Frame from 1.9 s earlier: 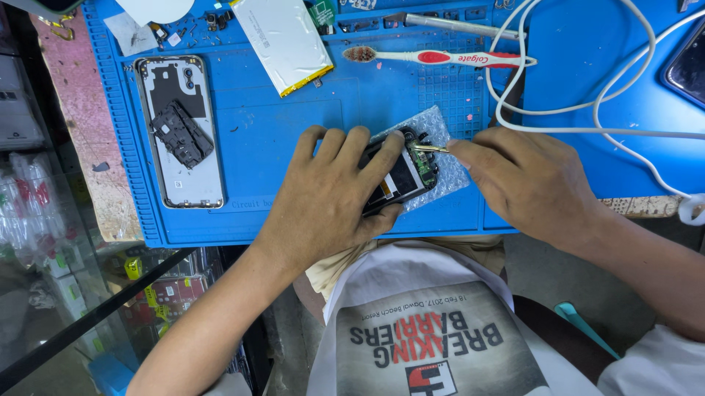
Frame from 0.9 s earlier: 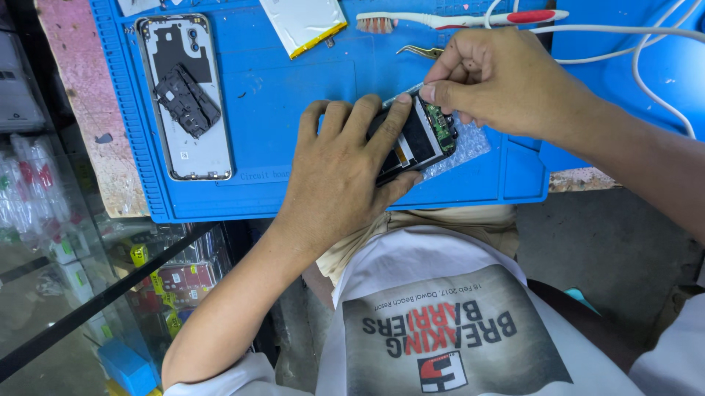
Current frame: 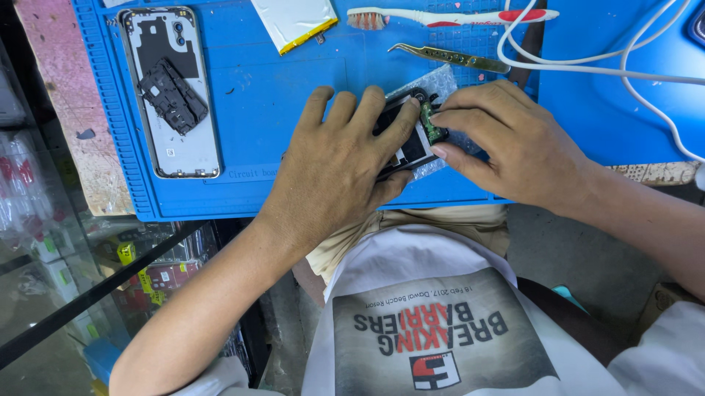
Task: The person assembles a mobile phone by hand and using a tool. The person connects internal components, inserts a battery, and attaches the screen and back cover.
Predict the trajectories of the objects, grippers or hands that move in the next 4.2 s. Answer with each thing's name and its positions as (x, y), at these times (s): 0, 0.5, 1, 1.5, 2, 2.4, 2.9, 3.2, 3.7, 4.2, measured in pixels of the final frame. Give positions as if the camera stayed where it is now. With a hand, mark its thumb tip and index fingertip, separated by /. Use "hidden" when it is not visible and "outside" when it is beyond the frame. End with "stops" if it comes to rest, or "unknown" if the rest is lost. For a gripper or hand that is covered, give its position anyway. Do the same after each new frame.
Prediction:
left hand: (409, 179)/(411, 101) (406, 175)/(421, 118) (407, 176)/(420, 118) (407, 180)/(399, 97) stops
right hand: (438, 156)/(438, 125) (441, 164)/(439, 126) (446, 138)/(451, 117) (438, 124)/(445, 112) (433, 127)/(444, 115) (432, 120)/(443, 112) (431, 116)/(438, 101) (431, 110)/(437, 99) (430, 104)/(436, 95) (428, 96)/(434, 89)

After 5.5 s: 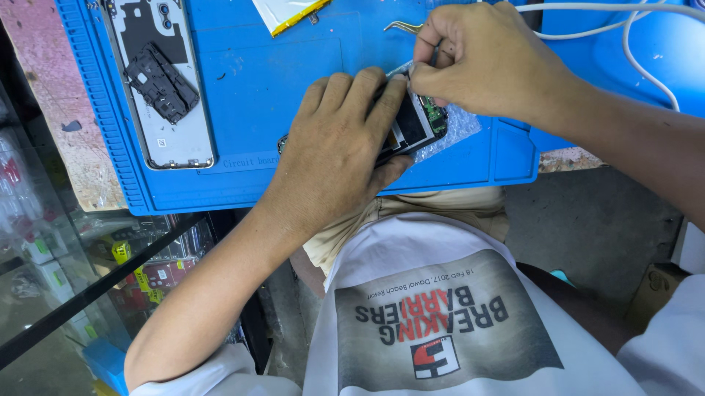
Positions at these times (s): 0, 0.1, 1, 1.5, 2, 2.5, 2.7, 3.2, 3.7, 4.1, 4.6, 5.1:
opened phone body with green circuit boards: (363, 131) (364, 131) (366, 128) (364, 127) (348, 131) (348, 131) (348, 131) (360, 129) (366, 120) (356, 123) (350, 113) (347, 106)
left hand: (406, 168)/(399, 77) (405, 168)/(400, 77) (407, 163)/(421, 99) (410, 164)/(427, 103) (452, 236)/(451, 208) (360, 292)/(367, 251) (273, 218)/(268, 169) (331, 196)/(288, 132) (305, 136)/(284, 82) (378, 166)/(341, 50) (361, 149)/(339, 74) (349, 123)/(344, 85)
right hand: (420, 78)/(426, 70) (419, 76)/(422, 66) (441, 111)/(448, 101) (440, 112)/(450, 109) (462, 113)/(456, 93) (450, 141)/(454, 115) (444, 137)/(448, 113) (413, 145)/(393, 66) (426, 198)/(428, 118) (427, 191)/(424, 164) (460, 131)/(448, 95) (412, 138)/(406, 105)

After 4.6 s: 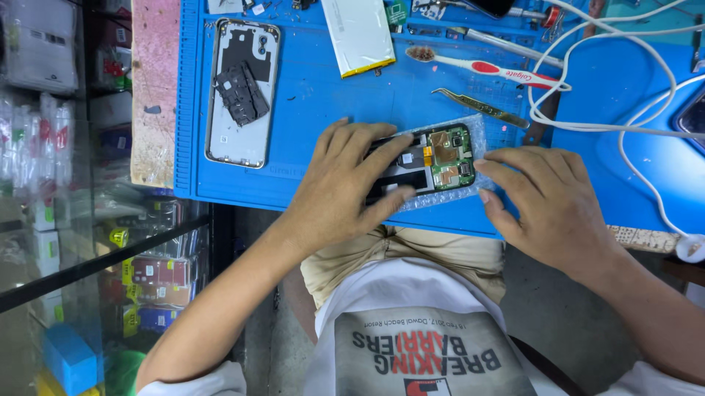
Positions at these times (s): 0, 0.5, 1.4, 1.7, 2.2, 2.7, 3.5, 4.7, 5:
left hand: (407, 193)/(408, 134) (400, 171)/(405, 142) (404, 174)/(408, 143) (402, 174)/(407, 141) (402, 173)/(404, 142) (403, 171)/(407, 139) (403, 179)/(418, 142) (379, 179)/(383, 147) (376, 213)/(387, 171)
right hand: (485, 195)/(483, 167) (445, 193)/(447, 167) (425, 203)/(429, 161) (422, 203)/(429, 158) (417, 204)/(426, 156) (415, 203)/(426, 156) (423, 205)/(427, 157) (426, 204)/(426, 162) (440, 197)/(435, 161)

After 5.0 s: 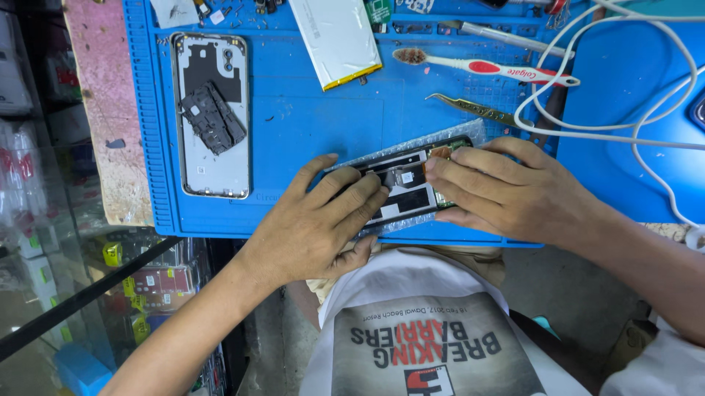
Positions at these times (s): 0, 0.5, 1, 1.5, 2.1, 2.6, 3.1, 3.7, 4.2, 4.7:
opened phone body with green circuit boards: (401, 184) (400, 187) (409, 183) (405, 191) (402, 183) (419, 165) (398, 166) (408, 179) (405, 168) (414, 173)
silver phone battery with yellow edges: (336, 36) (336, 36) (336, 36) (336, 36) (336, 36) (336, 36) (336, 36) (336, 36) (336, 36) (352, 7)
left hand: (373, 238)/(382, 192) (374, 258)/(379, 196) (390, 260)/(400, 184) (405, 265)/(417, 178) (407, 263)/(422, 174) (411, 240)/(437, 163) (422, 243)/(422, 157) (394, 247)/(377, 178) (229, 141)/(197, 71) (347, 50)/outside
right hand: (440, 212)/(434, 176) (458, 223)/(443, 183) (449, 222)/(438, 185) (452, 212)/(441, 180) (456, 206)/(440, 160) (473, 183)/(458, 137) (447, 190)/(439, 145) (459, 206)/(450, 164) (458, 206)/(457, 162) (460, 209)/(475, 161)

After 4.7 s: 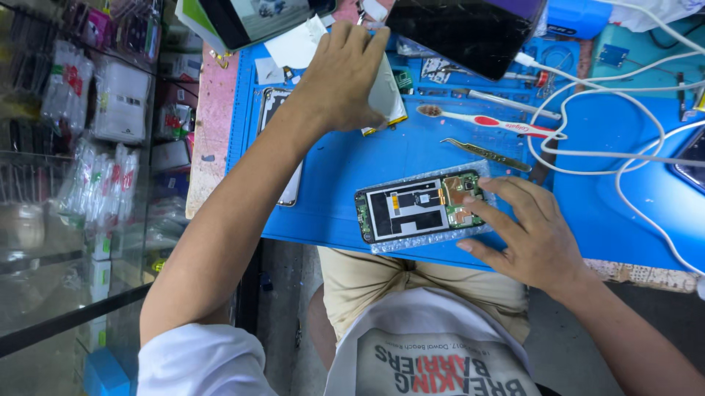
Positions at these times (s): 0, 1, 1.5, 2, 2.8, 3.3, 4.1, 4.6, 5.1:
opened phone body with green circuit boards: (421, 207) (410, 211) (410, 211) (406, 208) (407, 215) (405, 209) (406, 209) (417, 229) (433, 227)
silver phone battery with yellow edges: (381, 95) (389, 241) (399, 210) (394, 207) (391, 212) (395, 207) (411, 224) (421, 234) (444, 229)
left hand: (378, 123)/(383, 28) (386, 288)/(395, 251) (397, 250)/(410, 222) (413, 271)/(415, 206) (396, 255)/(400, 206) (430, 261)/(431, 211) (437, 306)/(410, 235) (379, 249)/(394, 204) (393, 253)/(405, 215)
right hand: (463, 245)/(470, 202) (453, 302)/(462, 276) (484, 280)/(489, 258) (445, 242)/(436, 219) (450, 243)/(446, 220) (449, 237)/(450, 212) (438, 211)/(427, 186) (435, 280)/(437, 226) (474, 255)/(461, 223)

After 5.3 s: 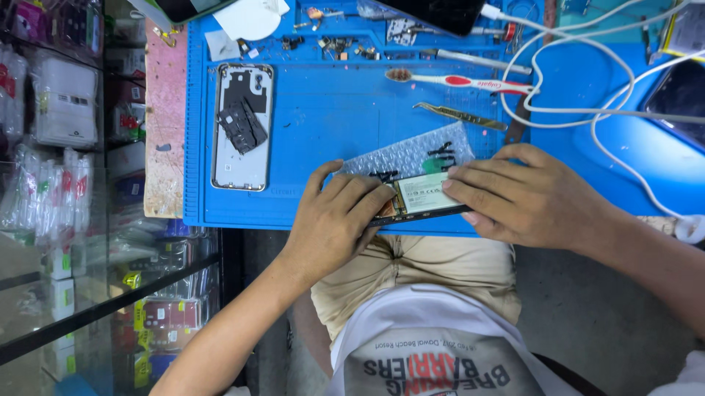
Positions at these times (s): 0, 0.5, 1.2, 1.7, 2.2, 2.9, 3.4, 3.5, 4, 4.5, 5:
opened phone body with green circuit boards: (423, 196) (424, 194) (415, 186) (412, 187) (410, 184) (410, 185) (412, 185) (411, 186) (412, 186) (408, 185) (419, 175)
silver phone battery with yellow edges: (433, 192) (432, 190) (417, 181) (413, 181) (412, 178) hidden hidden hidden hidden hidden hidden
left hand: (379, 221)/(389, 189) (382, 216)/(389, 188) (389, 203)/(403, 182) (390, 204)/(404, 183) (393, 199)/(405, 178) (395, 195)/(403, 176) (397, 194)/(404, 177) (397, 194)/(404, 177) (396, 194)/(403, 177) (392, 194)/(400, 174) (392, 190)/(395, 167)
right hand: (465, 211)/(451, 184) (464, 205)/(451, 183) (427, 193)/(425, 179) (426, 193)/(433, 185) (429, 187)/(430, 182) (431, 181)/(425, 174) (432, 181)/(431, 182) (431, 181)/(432, 182) (431, 182)/(432, 181) (424, 182)/(427, 176) (416, 170)/(422, 164)

